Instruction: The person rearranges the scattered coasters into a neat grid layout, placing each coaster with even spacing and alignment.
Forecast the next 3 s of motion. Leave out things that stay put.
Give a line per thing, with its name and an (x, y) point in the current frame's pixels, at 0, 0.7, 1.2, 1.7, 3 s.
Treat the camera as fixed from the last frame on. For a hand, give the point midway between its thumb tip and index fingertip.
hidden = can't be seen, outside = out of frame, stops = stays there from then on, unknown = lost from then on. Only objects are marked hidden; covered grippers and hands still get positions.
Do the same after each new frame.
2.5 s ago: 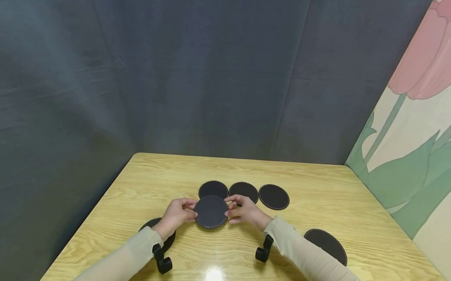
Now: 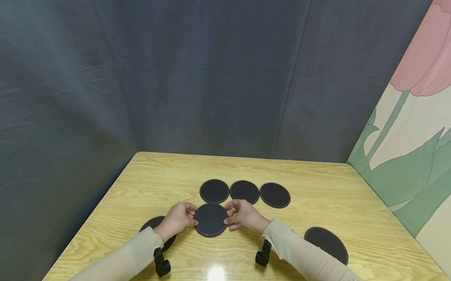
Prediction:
left hand: (203, 218) (203, 218) (203, 218) (203, 215) (260, 195)
right hand: (229, 216) (229, 217) (229, 217) (230, 215) (286, 197)

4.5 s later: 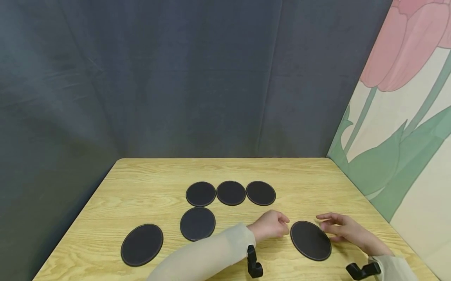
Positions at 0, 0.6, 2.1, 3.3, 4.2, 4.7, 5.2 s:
round black coaster: (311, 240) (311, 240) (303, 232) (265, 208) (242, 206) (236, 209) (235, 214)
left hand: (294, 228) (299, 232) (292, 224) (255, 200) (233, 201) (227, 203) (226, 208)
right hand: (325, 223) (327, 226) (318, 225) (281, 200) (260, 199) (254, 202) (252, 208)

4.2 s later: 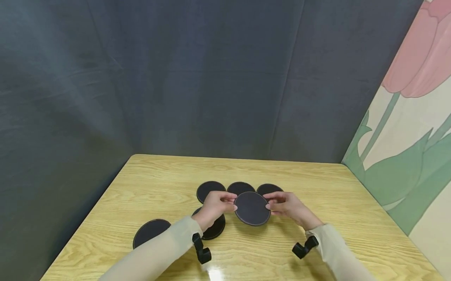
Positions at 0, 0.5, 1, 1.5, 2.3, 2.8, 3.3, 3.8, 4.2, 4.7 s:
round black coaster: (252, 208) (245, 211) (244, 216) (244, 219) (243, 221) stops
left hand: (243, 203) (236, 204) (236, 209) (236, 213) (236, 216) (236, 217) (236, 217) (236, 218) (236, 218) (235, 213)
right hand: (270, 202) (264, 205) (262, 210) (261, 213) (261, 216) (261, 217) (261, 218) (260, 218) (260, 218) (263, 215)

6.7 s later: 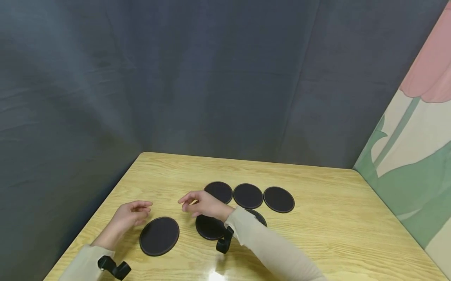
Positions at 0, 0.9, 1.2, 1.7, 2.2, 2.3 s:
round black coaster: (159, 236) (159, 236) (160, 236) (163, 234) (172, 224) (174, 222)
left hand: (156, 209) (149, 225) (151, 227) (152, 228) (162, 217) (165, 214)
right hand: (186, 206) (177, 221) (177, 223) (178, 220) (188, 212) (190, 210)

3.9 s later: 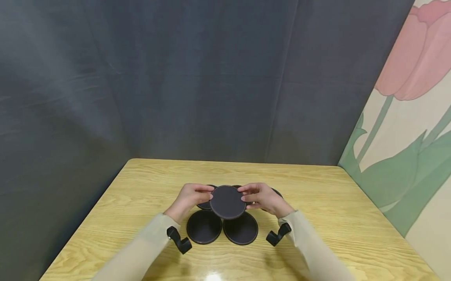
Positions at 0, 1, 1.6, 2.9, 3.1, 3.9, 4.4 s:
round black coaster: (228, 202) (263, 213) (274, 220) (277, 227) stops
left hand: (218, 193) (253, 204) (265, 213) (268, 219) stops
right hand: (245, 195) (279, 207) (289, 213) (294, 221) stops

